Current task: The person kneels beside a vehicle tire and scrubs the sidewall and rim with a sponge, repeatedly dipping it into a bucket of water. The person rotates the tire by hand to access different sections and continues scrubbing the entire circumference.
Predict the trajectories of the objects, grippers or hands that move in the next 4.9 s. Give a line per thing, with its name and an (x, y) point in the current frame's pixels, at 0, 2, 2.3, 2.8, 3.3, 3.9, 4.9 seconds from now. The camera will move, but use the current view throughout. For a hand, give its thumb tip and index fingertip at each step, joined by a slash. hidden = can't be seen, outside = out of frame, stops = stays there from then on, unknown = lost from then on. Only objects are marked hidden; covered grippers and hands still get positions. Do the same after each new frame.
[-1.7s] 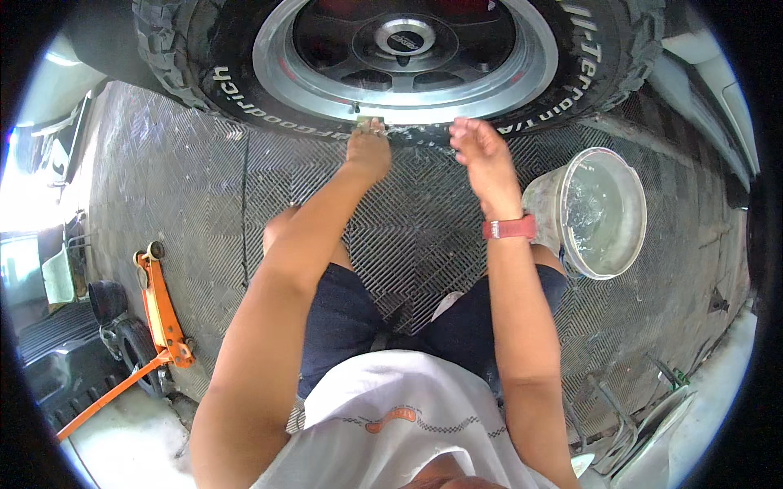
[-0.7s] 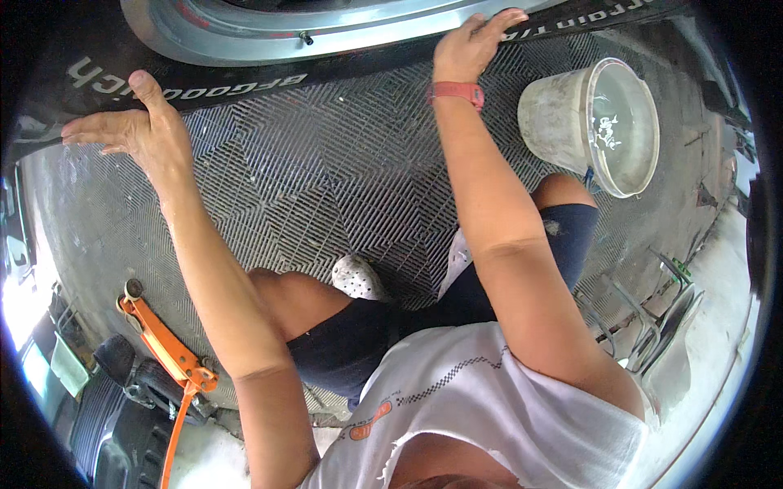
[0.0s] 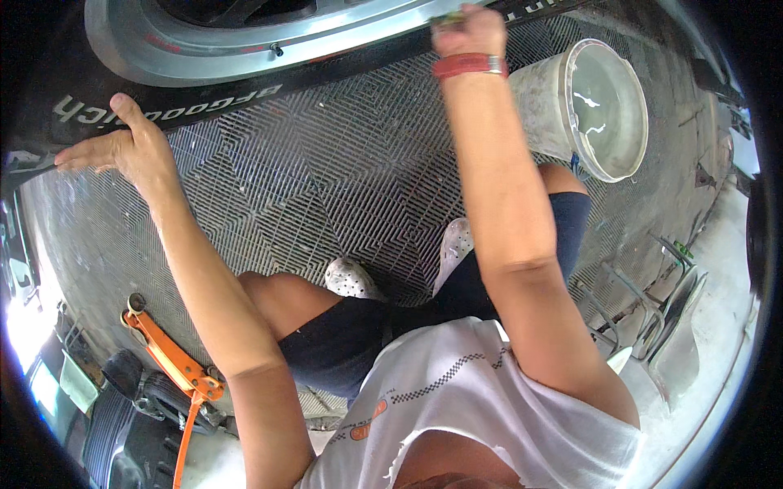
dark blue and yellow sponge: (448, 21) (377, 43) (327, 53) (232, 6) (226, 71) (335, 52) outside
left hand: (133, 93)/(63, 169) (132, 90)/(56, 163) (122, 93)/(51, 157) (134, 115)/(70, 142) (128, 125)/(66, 145) (125, 130)/(61, 151) (134, 119)/(66, 152)
right hand: (457, 4)/(453, 0) (363, 52)/(371, 36) (317, 64)/(330, 41) (192, 31)/(224, 2) (197, 92)/(229, 64) (316, 64)/(352, 45) outside

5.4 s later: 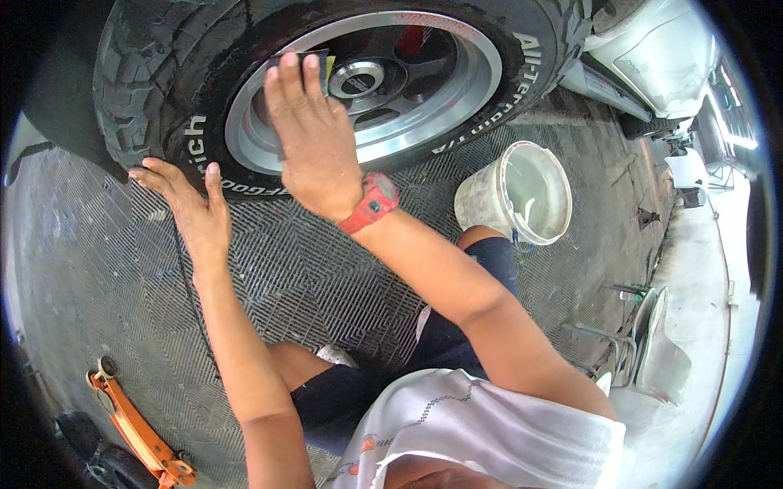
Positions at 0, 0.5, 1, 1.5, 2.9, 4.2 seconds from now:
dark blue and yellow sponge: (312, 68) (373, 138) (472, 72) (413, 52) (416, 56) (264, 162)
right hand: (305, 124)/(298, 52) (380, 124)/(381, 101) (466, 54)/(474, 44) (445, 24)/(454, 33) (426, 27)/(432, 33) (253, 164)/(272, 156)

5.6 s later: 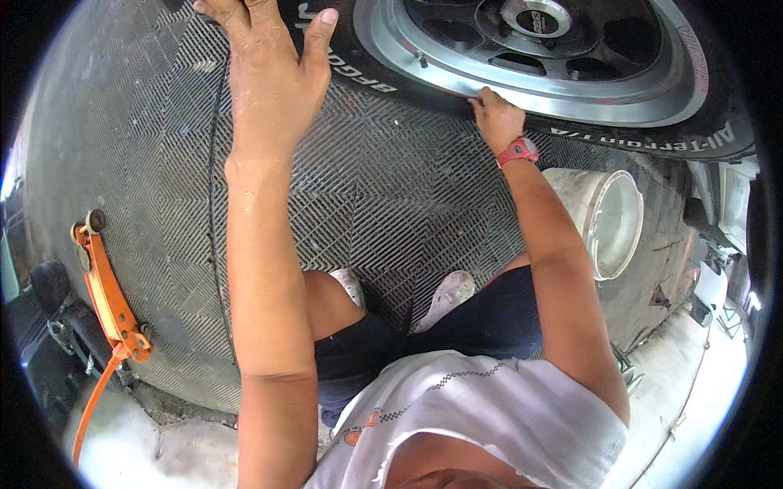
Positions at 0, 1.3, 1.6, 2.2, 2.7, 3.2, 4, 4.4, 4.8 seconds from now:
dark blue and yellow sponge: (478, 100) (643, 144) (639, 132) (620, 126) hidden hidden hidden (462, 101) (602, 218)
left hand: (343, 16)/outside (329, 9)/outside (333, 15)/outside (333, 15)/outside (335, 10)/outside (322, 11)/outside (327, 13)/outside (325, 12)/outside (334, 7)/outside
right hand: (465, 98)/(478, 96) (639, 139)/(648, 132) (638, 129)/(652, 125) (615, 124)/(645, 129) (496, 97)/(497, 102) (578, 85)/(573, 87) (581, 113)/(594, 110) (487, 105)/(482, 93) (606, 209)/(608, 210)

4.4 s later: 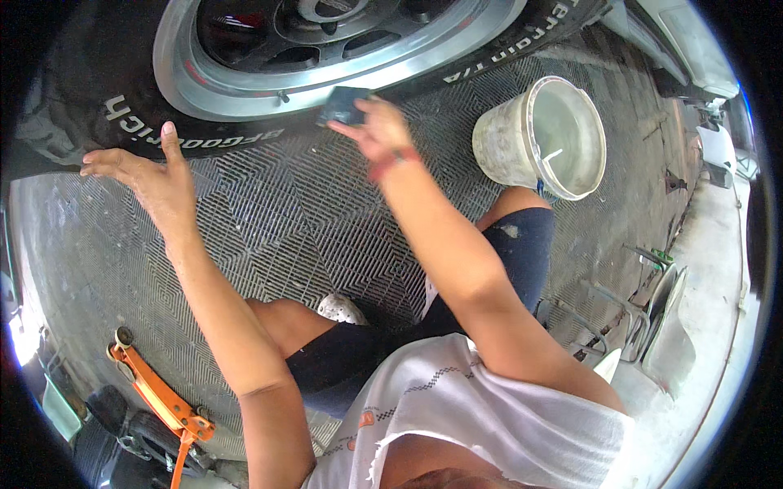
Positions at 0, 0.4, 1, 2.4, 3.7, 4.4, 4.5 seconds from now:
dark blue and yellow sponge: (344, 106) (557, 135) (588, 115) (416, 78) (320, 95) (322, 101) (365, 88)
left hand: (176, 122)/(89, 159) (176, 117)/(89, 163) (367, 110)/(359, 74) (416, 77)/(399, 63) (329, 107)/(318, 87) (341, 118)/(332, 84) (391, 94)/(369, 70)
right hand: (364, 97)/(360, 87) (557, 124)/(559, 124) (581, 102)/(571, 98) (489, 93)/(506, 78) stops

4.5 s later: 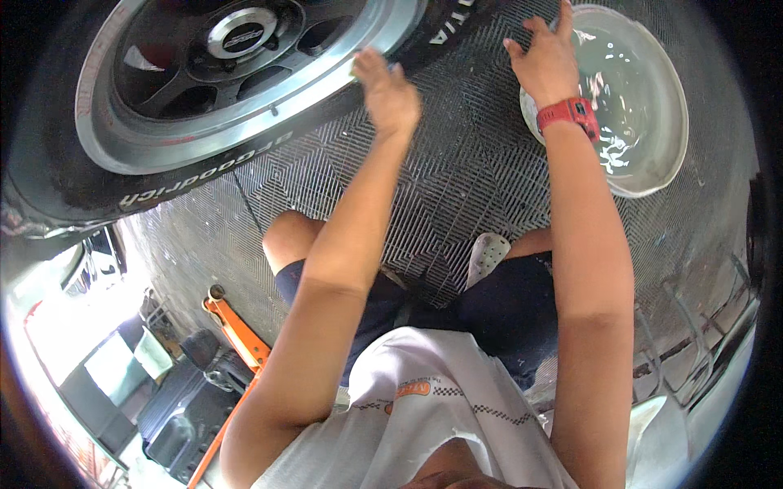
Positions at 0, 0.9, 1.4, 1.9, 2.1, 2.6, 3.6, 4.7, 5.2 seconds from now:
dark blue and yellow sponge: (365, 68) (408, 16) (303, 83) (367, 70) (361, 83) (335, 54) (384, 10) (336, 52) (329, 64)
left hand: (396, 68)/(365, 48) (413, 22)/(386, 3) (325, 96)/(315, 68) (328, 73)/(356, 57) (333, 85)/(369, 60) (347, 55)/(334, 50) (391, 11)/outside (335, 78)/(336, 48) (332, 84)/(324, 59)

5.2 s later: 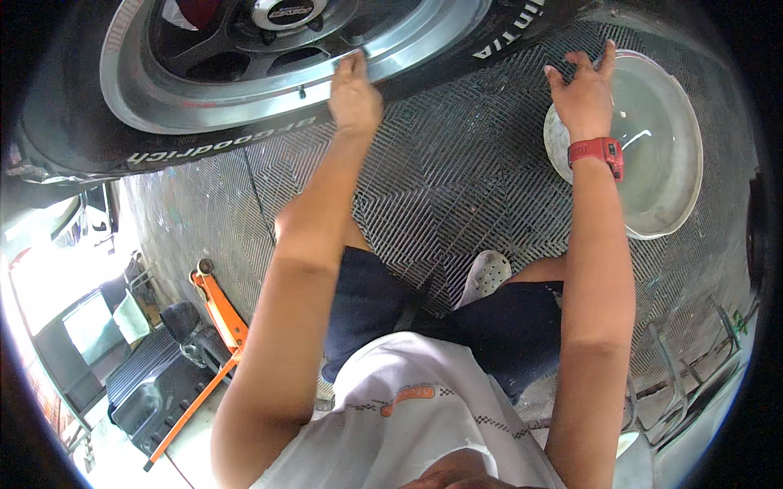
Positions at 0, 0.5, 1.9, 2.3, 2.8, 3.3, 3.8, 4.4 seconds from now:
dark blue and yellow sponge: (361, 59) outside hidden hidden hidden (222, 88) (345, 116) (282, 93)
left hand: (361, 80)/(357, 53) (440, 10)/outside outside outside (166, 22)/outside (213, 108)/(216, 88) (344, 136)/(333, 112) (204, 129)/(147, 166)
right hand: (552, 67)/(572, 53) (552, 68)/(571, 54) (558, 67)/(576, 55) (554, 66)/(572, 51) (558, 68)/(576, 55) (557, 62)/(580, 49) (329, 110)/(338, 79) (273, 97)/(281, 80)

